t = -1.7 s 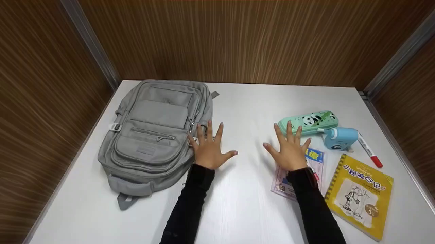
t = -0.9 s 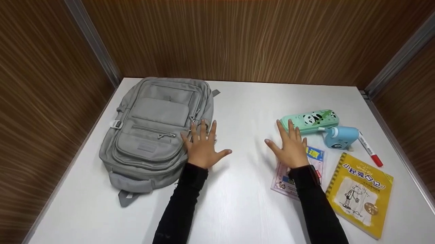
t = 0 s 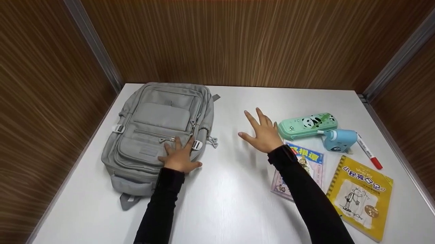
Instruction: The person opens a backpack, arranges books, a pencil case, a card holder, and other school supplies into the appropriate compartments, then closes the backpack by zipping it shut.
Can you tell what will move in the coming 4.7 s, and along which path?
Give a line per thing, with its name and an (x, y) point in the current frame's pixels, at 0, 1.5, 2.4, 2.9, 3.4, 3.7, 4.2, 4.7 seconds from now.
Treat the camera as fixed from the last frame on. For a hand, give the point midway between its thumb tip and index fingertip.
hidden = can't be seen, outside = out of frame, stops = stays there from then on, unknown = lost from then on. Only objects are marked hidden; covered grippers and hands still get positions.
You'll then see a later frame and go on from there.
gray backpack: (160, 136) (185, 137) (204, 135) (210, 134) stops
left hand: (201, 148) (219, 160) (229, 165) (222, 167) unknown
right hand: (246, 121) (220, 127) unknown

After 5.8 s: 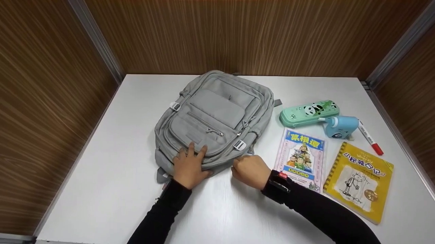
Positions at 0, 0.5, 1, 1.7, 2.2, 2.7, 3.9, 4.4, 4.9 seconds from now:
gray backpack: (214, 122) (217, 122) (219, 123) (223, 123) (223, 124) (222, 124) (223, 123) (221, 124) (217, 123)
left hand: (213, 157) (218, 156) (199, 158) (214, 159) (222, 162) (235, 162) (211, 160) (216, 162) (229, 163)
right hand: (240, 167) (248, 165) (263, 160) (259, 166) (244, 171) (238, 175) (257, 170) (251, 173) (241, 176)

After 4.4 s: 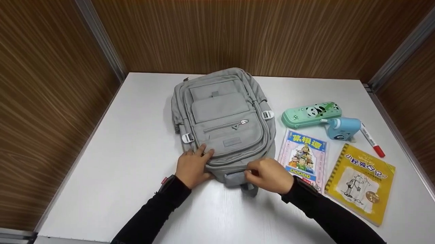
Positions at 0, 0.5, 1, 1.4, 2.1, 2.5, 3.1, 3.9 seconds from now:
gray backpack: (224, 123) (220, 122) (215, 123) (214, 123) (214, 122) (212, 122) (209, 121) (209, 123)
left hand: (218, 161) (231, 163) (238, 161) (217, 158) (200, 143) (204, 145) (209, 146) (216, 146)
right hand: (253, 173) (243, 176) (247, 174) (261, 168) (264, 169) (254, 172) (241, 171) (226, 168)

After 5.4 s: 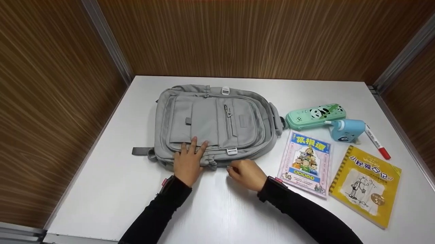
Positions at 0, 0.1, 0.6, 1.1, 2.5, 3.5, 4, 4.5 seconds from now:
gray backpack: (215, 126) (215, 127) (218, 128) (217, 127) (216, 123) (218, 124) (219, 123) (225, 124)
right hand: (233, 169) (230, 170) (223, 170) (239, 162) (253, 151) (258, 131) (256, 139) (251, 148)

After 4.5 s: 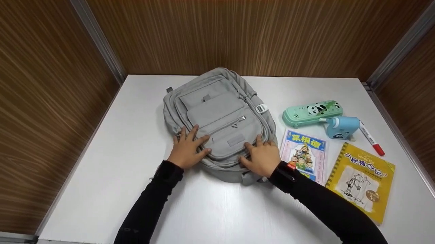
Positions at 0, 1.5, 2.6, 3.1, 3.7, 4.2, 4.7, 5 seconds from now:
gray backpack: (220, 124) (232, 125) stops
left hand: (214, 141) (224, 144) (237, 169) (236, 169) (236, 168) (235, 161) (235, 136) (235, 118)
right hand: (246, 147) (257, 146) (304, 141) (330, 140) (328, 144) (323, 145) (322, 149) (324, 145)

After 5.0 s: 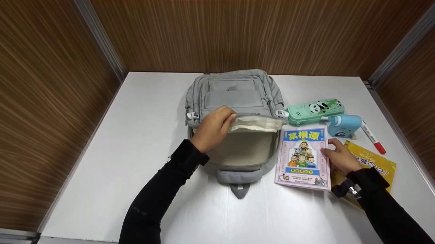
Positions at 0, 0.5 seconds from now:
left hand: (240, 116) (243, 102)

